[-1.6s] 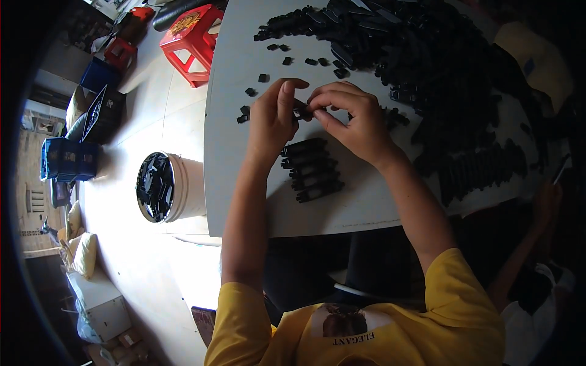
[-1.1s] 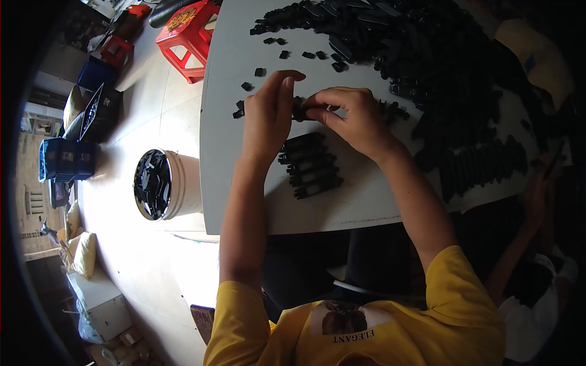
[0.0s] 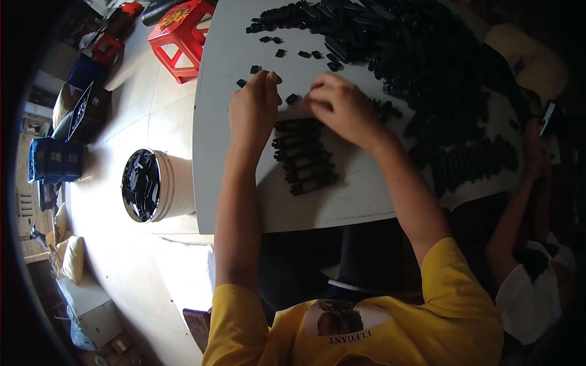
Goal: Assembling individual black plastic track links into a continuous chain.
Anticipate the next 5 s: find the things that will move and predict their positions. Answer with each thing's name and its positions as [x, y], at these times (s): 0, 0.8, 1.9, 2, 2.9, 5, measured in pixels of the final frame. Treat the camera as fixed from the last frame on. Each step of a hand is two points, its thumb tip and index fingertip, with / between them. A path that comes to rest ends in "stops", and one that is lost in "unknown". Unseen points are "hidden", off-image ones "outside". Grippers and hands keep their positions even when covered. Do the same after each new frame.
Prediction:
black plastic track link: hidden [292, 64] [291, 98] [294, 100] [290, 104] [305, 115]
left hand: [275, 73]/[278, 83] [285, 68]/[288, 58] [283, 83]/[283, 97] [284, 83]/[284, 98] [287, 82]/[293, 83] [251, 69]/[256, 70]
right hand: [313, 97]/[315, 93] [314, 82]/[317, 76] [305, 97]/[301, 91] [307, 97]/[303, 91] [306, 114]/[307, 118] [287, 26]/[276, 12]

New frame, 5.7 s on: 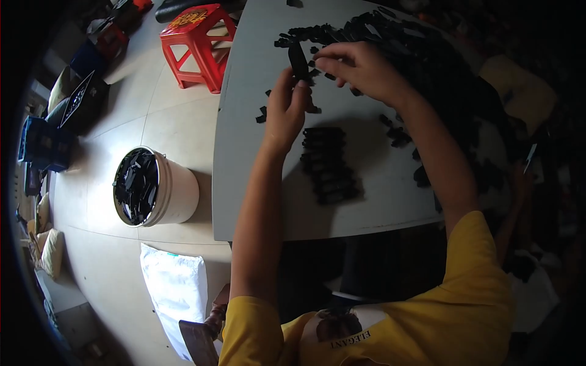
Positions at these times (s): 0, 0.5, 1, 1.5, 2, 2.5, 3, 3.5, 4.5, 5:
black plastic track link: [299, 62] [313, 82] [353, 103] [341, 106] [341, 109] [335, 108] [341, 117] [335, 113] [331, 124] [331, 124]
small black plastic clip: hidden [360, 97] [368, 99] [360, 104] [357, 109] hidden hidden hidden hidden hidden
left hand: [306, 84]/[305, 70] [301, 91]/[319, 101] [344, 102]/[348, 109] [347, 122]/[344, 101] [350, 124]/[346, 100] [344, 119]/[341, 102] [342, 120]/[343, 113] [341, 112]/[343, 102] [299, 94]/[302, 91] [344, 96]/[346, 96]
right hand: [319, 70]/[320, 65] [360, 108]/[356, 97] [369, 107]/[371, 99] [365, 114]/[369, 107] [363, 116]/[365, 110] [356, 118]/[357, 112] [351, 123]/[347, 114] [350, 120]/[347, 111] [385, 92]/[388, 86] [372, 102]/[368, 89]

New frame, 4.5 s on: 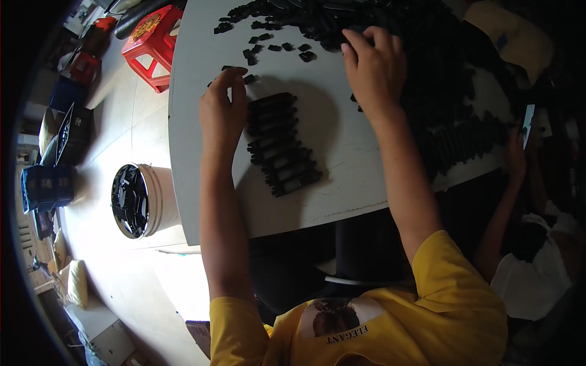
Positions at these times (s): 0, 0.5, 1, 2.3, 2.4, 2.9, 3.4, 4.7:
black plastic track link: hidden [292, 48] [240, 59] [279, 82] [277, 84] [273, 92] [278, 101] [279, 92]
small black plastic clip: hidden hidden [359, 93] [289, 77] [286, 80] hidden hidden hidden
left hand: [239, 77]/[243, 73] [273, 69]/[284, 66] [249, 63]/[258, 69] [274, 74]/[285, 80] [262, 64]/[287, 82] [269, 70]/[270, 108] [273, 78]/[269, 107] [270, 80]/[266, 88]
right hand: [339, 48]/[342, 40] [314, 64]/[304, 51] [360, 96]/[364, 84] [302, 83]/[297, 78] [300, 87]/[293, 82] [294, 92]/[289, 89] [295, 100]/[289, 93] [328, 58]/[327, 52]

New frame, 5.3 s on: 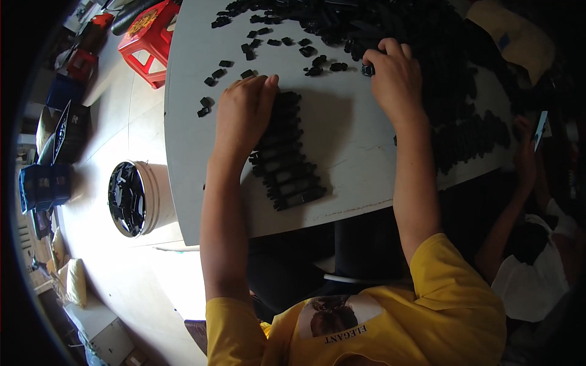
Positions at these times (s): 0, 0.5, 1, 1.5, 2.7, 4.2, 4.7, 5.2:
black plastic track link: hidden [314, 63] [258, 68] [264, 72] [258, 76] [282, 89] hidden hidden
black plastic track link: hidden hidden hidden hidden hidden hidden [280, 76] [264, 73]
small black plastic clip: hidden hidden [314, 72] [290, 76] hidden hidden hidden hidden
left hand: [274, 79]/[268, 91] [299, 82]/[293, 57] [277, 71]/[258, 43] [259, 63]/[252, 53] [256, 75]/[258, 63] [267, 74]/[270, 71] [294, 87]/[287, 52] [256, 71]/[259, 63]
right hand: [380, 72]/[371, 59] [330, 62]/[324, 43] [322, 74]/[314, 65] [299, 78]/[291, 68] [280, 85]/[276, 76] [381, 67]/[379, 57] [315, 55]/[312, 48] [324, 73]/[327, 63]

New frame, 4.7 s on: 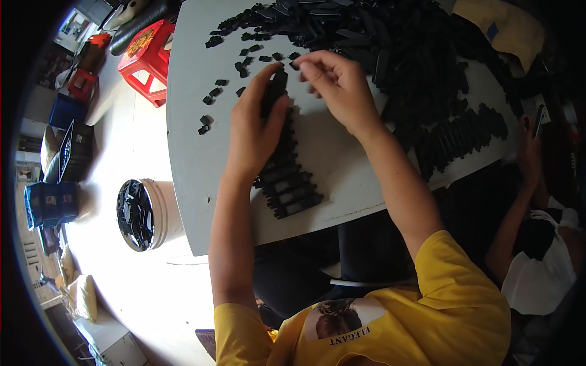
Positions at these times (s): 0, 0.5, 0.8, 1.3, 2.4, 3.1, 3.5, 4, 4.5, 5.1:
black plastic track link: [275, 91] [262, 89] [253, 103] [269, 105] [277, 107] [280, 95] [281, 102] hidden hidden [276, 105]
black plastic track link: hidden hidden hidden hidden hidden hidden hidden [285, 83] [268, 85] [235, 89]
left hand: [288, 100]/[279, 68] [252, 88]/[254, 80] [239, 88]/[248, 92] [252, 78]/[274, 99] [264, 84]/[268, 101] [266, 85]/[270, 73] [273, 90]/[275, 92] [289, 95]/[278, 71] [268, 96]/[260, 77] [218, 84]/[231, 68]
right hand: [305, 69]/[303, 62] [318, 84]/[320, 74] [300, 80]/[297, 64] [292, 103]/[276, 91] [283, 125]/[283, 117] [283, 89]/[278, 84] [347, 58]/[345, 45] [304, 67]/[294, 57] [306, 81]/[313, 76] [308, 86]/[297, 74]

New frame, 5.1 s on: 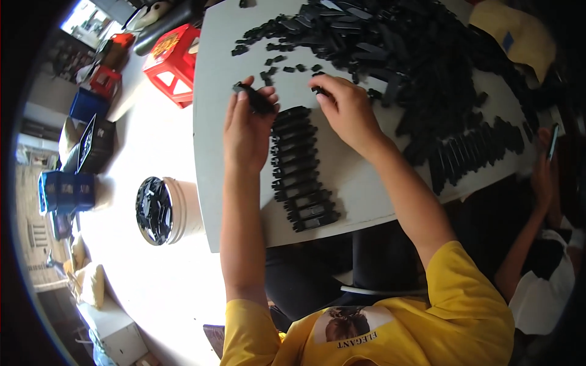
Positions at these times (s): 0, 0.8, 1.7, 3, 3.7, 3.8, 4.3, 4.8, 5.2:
row of black plastic links: [300, 188] [300, 188] [300, 188] [291, 169] [293, 186] [293, 188] [292, 193] stops
black plastic track link: [295, 167] hidden hidden hidden [286, 183] [286, 185] stops
black plastic track link: [294, 156] hidden hidden hidden [297, 179] stops
black plastic track link: [294, 145] hidden hidden hidden [308, 174] stops
black plastic track link: [294, 135] hidden hidden hidden [318, 170] stops
black plastic track link: [294, 125] hidden hidden hidden [329, 165] stops
black plastic track link: [293, 114] hidden hidden hidden [339, 160] [340, 161] [337, 161] [341, 158] [341, 158]
black plastic track link: [255, 98] [270, 104] [282, 100] [281, 97] [350, 153] stops
small black plastic clip: [318, 90] [298, 97] hidden hidden hidden hidden hidden hidden hidden
long grey metal strip: [366, 291] [366, 291] [366, 291] [366, 291] [366, 291] [366, 291] [366, 291] [380, 292] [368, 270]
left hand: [239, 93]/[251, 78] [274, 93]/[263, 83] [281, 91]/[282, 84] [348, 189]/[320, 151] [286, 241]/[301, 207] [282, 227]/[276, 178] [278, 216]/[276, 175] [267, 210]/[259, 169] [254, 206]/[246, 171]
right hand: [324, 97]/[314, 85] [305, 103]/[302, 90] [304, 111]/[300, 102] [294, 91]/[289, 87] [360, 158]/[358, 140] [361, 163]/[357, 140] [402, 256]/[405, 249] [404, 293]/[411, 293] [404, 276]/[408, 273]

